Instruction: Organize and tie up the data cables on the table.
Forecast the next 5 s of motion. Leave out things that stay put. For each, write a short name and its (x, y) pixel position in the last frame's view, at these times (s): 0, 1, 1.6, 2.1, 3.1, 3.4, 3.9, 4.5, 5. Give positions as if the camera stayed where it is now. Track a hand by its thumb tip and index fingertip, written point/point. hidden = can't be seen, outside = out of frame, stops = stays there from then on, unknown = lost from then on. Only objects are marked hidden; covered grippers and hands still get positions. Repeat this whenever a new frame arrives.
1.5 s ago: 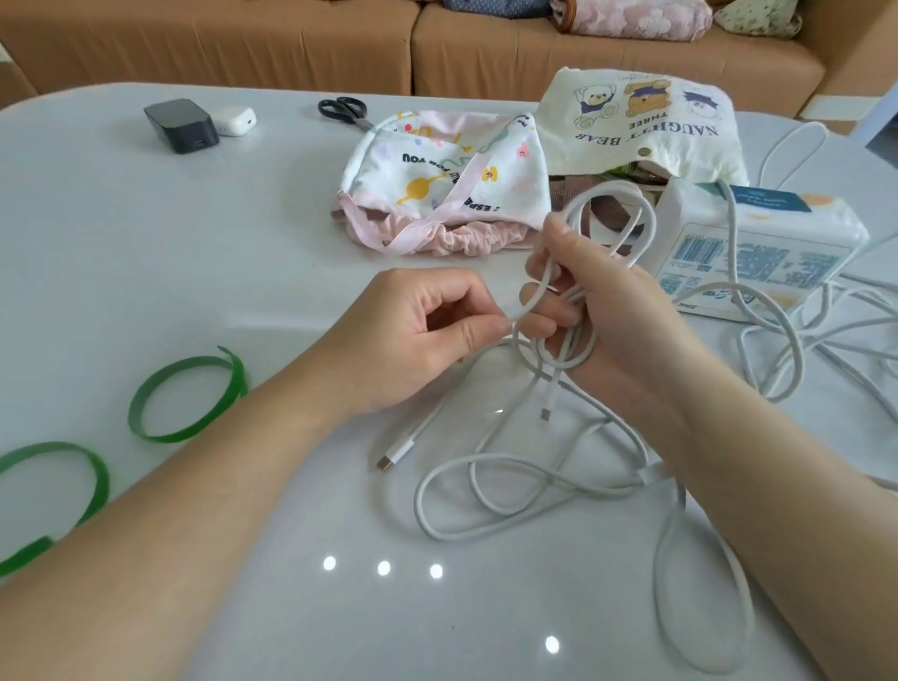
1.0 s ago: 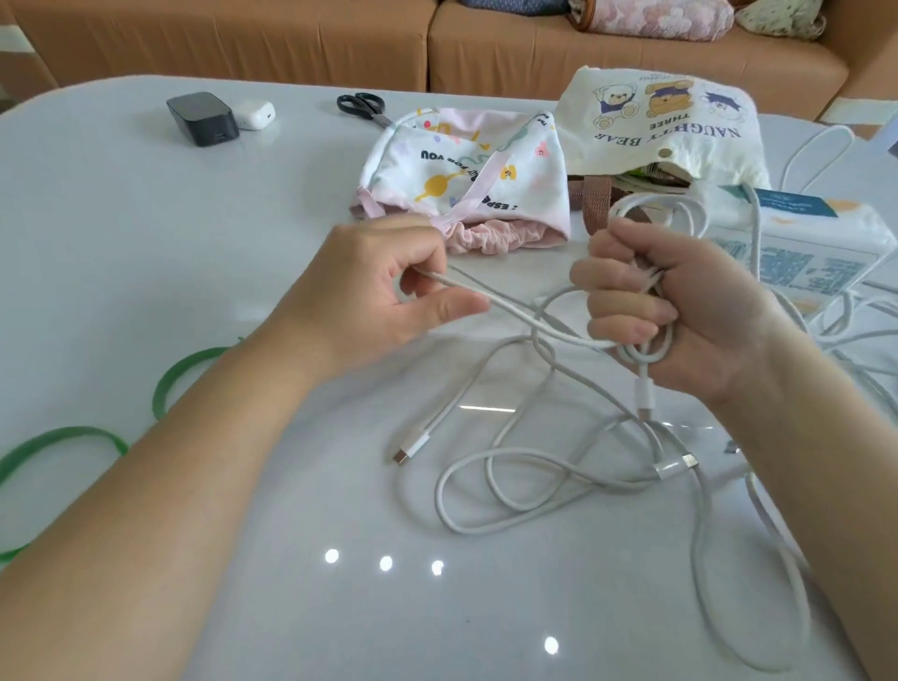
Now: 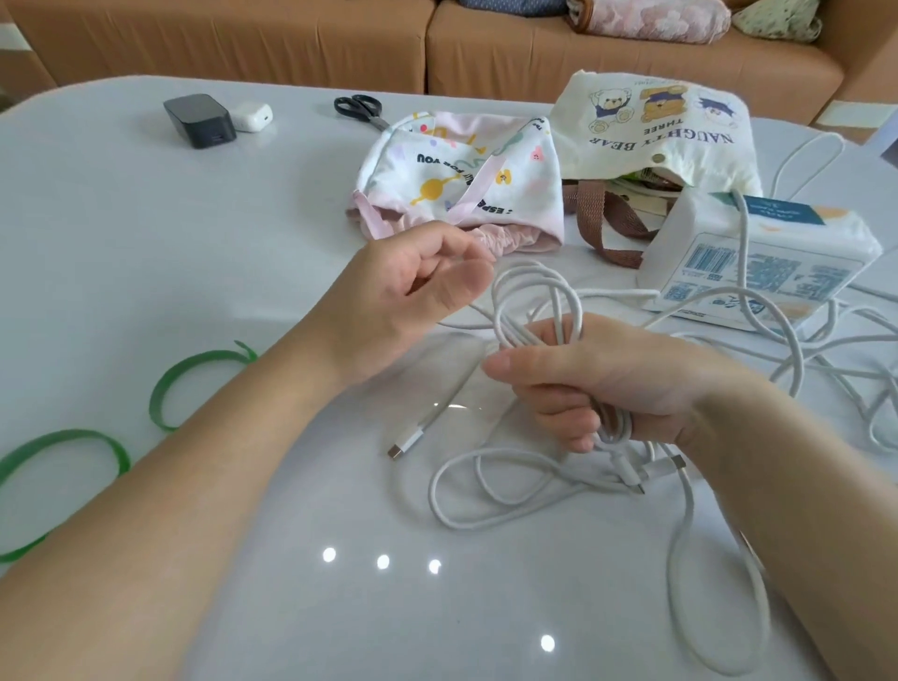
long white data cable: (564, 351) (617, 264) (668, 244) (592, 276) (613, 285) (614, 304) (600, 312) (586, 315) (593, 303)
left hand: (490, 265)/(494, 270) (429, 234)/(428, 261) (409, 197)/(400, 234) (511, 318)/(481, 337) (487, 301)/(409, 301) (486, 280)/(399, 279) (479, 272)/(402, 280) (475, 265)/(457, 281) (431, 212)/(400, 236)
right hand: (483, 371)/(555, 372) (566, 233)/(557, 256) (648, 188)/(639, 209) (534, 252)/(522, 268) (559, 273)/(582, 294) (566, 295)/(583, 322) (539, 309)/(557, 341) (546, 293)/(526, 339) (528, 298)/(520, 319)

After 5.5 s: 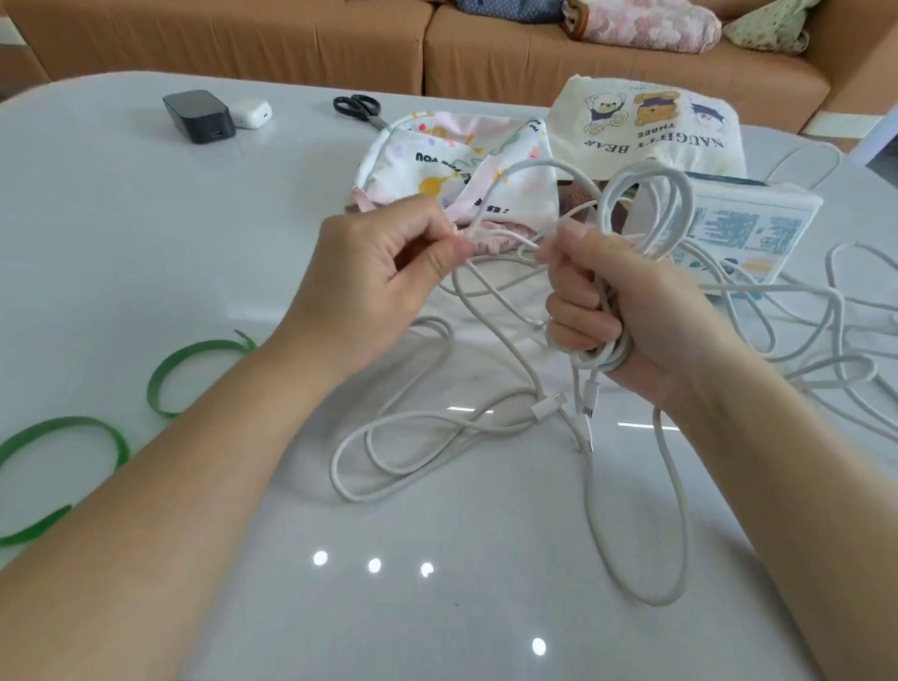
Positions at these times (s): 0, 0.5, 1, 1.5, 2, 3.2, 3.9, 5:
long white data cable: (627, 267) (625, 254) (637, 243) (624, 280) (580, 320) (591, 275) (628, 251) (611, 275)
left hand: (466, 234)/(444, 264) (501, 290)/(473, 312) (503, 283)/(473, 308) (489, 291)/(429, 285) (476, 252)/(429, 255) (508, 282)/(491, 314) (507, 291)/(483, 333) (461, 236)/(446, 256)
right hand: (554, 229)/(555, 268) (549, 232)/(556, 244) (577, 198)/(594, 212) (576, 264)/(584, 283) (520, 352)/(516, 381) (532, 242)/(527, 263) (579, 210)/(580, 209) (542, 289)/(543, 302)

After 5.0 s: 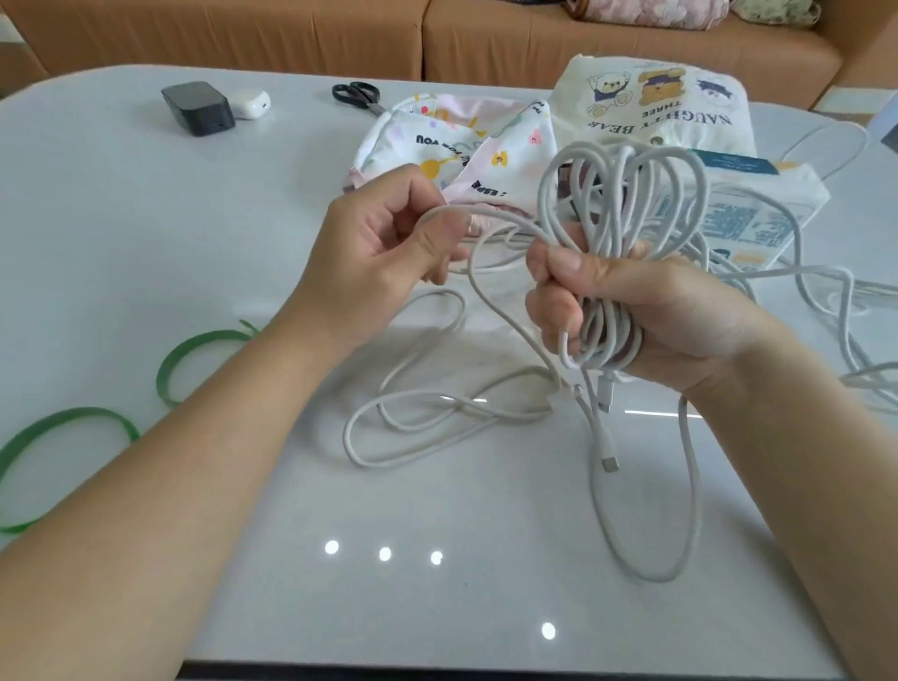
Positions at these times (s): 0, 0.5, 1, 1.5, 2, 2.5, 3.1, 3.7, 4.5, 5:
long white data cable: (615, 253) (646, 240) (690, 213) (603, 254) (651, 218) (657, 264) (696, 208) (657, 220) (661, 209) (626, 269)
left hand: (463, 218)/(447, 239) (432, 183)/(385, 233) (401, 171)/(382, 220) (504, 260)/(482, 285) (496, 276)/(476, 297) (469, 241)/(431, 254) (440, 226)/(419, 252) (404, 162)/(408, 193) (498, 265)/(456, 301) (484, 264)/(428, 246)
right hand: (545, 268)/(546, 282) (587, 248)/(578, 270) (629, 195)/(641, 237) (540, 235)/(498, 255) (591, 177)/(612, 202) (578, 277)/(586, 286) (649, 203)/(627, 222) (591, 198)/(605, 224) (609, 167)/(619, 194) (564, 309)/(548, 301)

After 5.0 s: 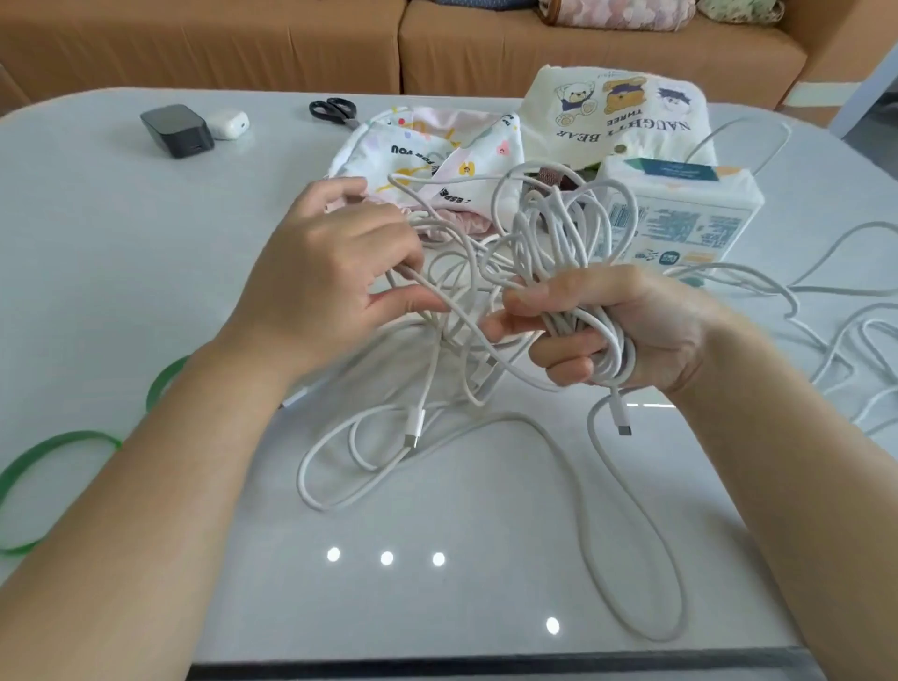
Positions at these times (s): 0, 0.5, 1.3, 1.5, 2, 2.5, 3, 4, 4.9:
long white data cable: (582, 281) (541, 288) (630, 224) (628, 220) (556, 254) (588, 269) (549, 297) (624, 222) (545, 249)
left hand: (453, 280)/(401, 264) (440, 255)/(414, 271) (388, 206)/(374, 239) (390, 212)/(386, 243) (470, 271)/(444, 296) (447, 272)/(402, 277) (438, 266)/(391, 267) (401, 216)/(381, 246) (461, 264)/(444, 285)
right hand: (525, 321)/(514, 313) (471, 330)/(515, 355) (570, 212)/(568, 246) (562, 201)/(555, 222) (489, 238)/(485, 248) (525, 269)/(521, 275) (495, 332)/(499, 358) (565, 188)/(599, 232) (475, 252)/(469, 247)

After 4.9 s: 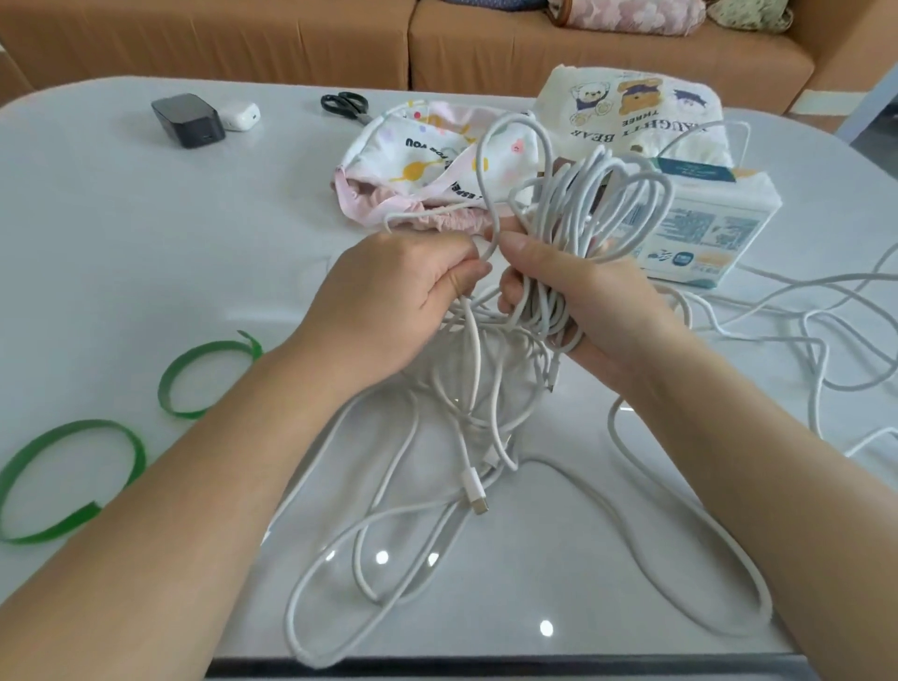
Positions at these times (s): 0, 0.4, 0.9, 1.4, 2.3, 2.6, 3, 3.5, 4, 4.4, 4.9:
long white data cable: (568, 246) (611, 208) (610, 251) (560, 291) (613, 233) (592, 239) (615, 233) (616, 262) (570, 286) (677, 204) (572, 244)
left hand: (483, 259)/(463, 280) (467, 239)/(447, 265) (420, 224)/(411, 233) (443, 237)/(430, 248) (415, 201)/(436, 236) (484, 262)/(486, 294) (492, 288)/(443, 286) (454, 243)/(430, 256) (477, 257)/(432, 263) (425, 228)/(417, 247) (471, 248)/(447, 275)
right hand: (497, 247)/(490, 242) (556, 189)/(539, 206) (535, 267)/(578, 267) (488, 321)/(503, 334) (550, 211)/(551, 227) (526, 229)/(500, 225) (538, 237)/(542, 221) (559, 283)/(556, 283) (503, 325)/(523, 355) (609, 185)/(642, 227) (499, 253)/(491, 242)

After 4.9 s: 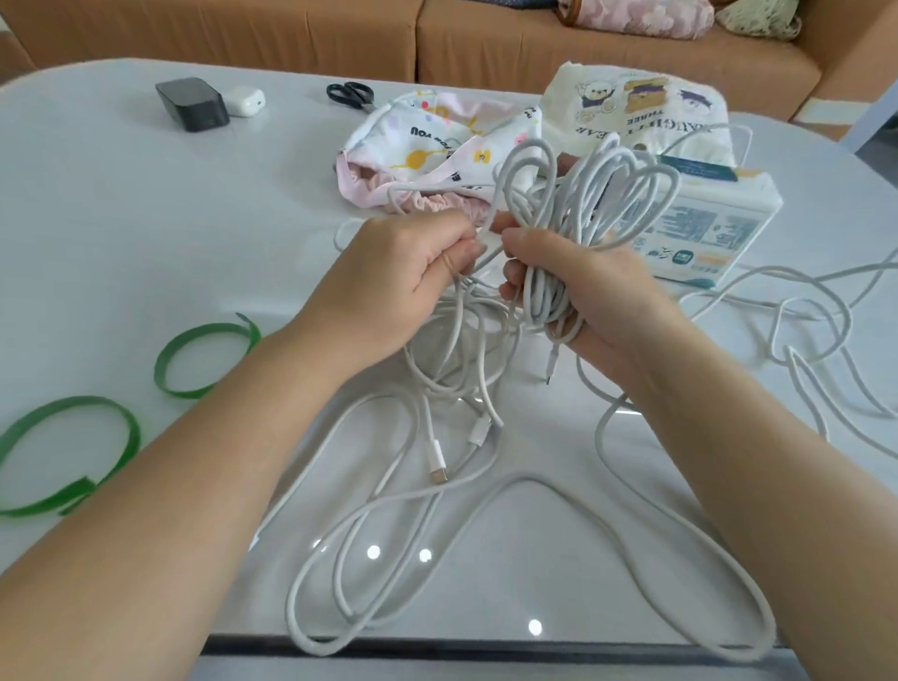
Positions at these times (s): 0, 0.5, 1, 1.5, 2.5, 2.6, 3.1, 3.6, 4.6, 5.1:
long white data cable: (572, 236) (584, 222) (715, 177) (588, 264) (668, 204) (669, 203) (585, 231) (614, 210) (600, 250) (576, 264)
left hand: (472, 236)/(448, 264) (488, 250)/(480, 252) (433, 219)/(415, 242) (441, 241)/(425, 252) (443, 221)/(430, 256) (429, 212)/(427, 249) (495, 240)/(476, 274) (495, 246)/(460, 276) (460, 214)/(430, 240) (472, 234)/(460, 248)
right hand: (500, 244)/(492, 233) (524, 225)/(512, 226) (643, 156)/(683, 174) (539, 282)/(543, 279) (590, 207)/(636, 245) (602, 192)/(646, 228) (513, 230)/(516, 235) (558, 198)/(577, 216) (541, 262)/(550, 262) (502, 282)/(518, 295)

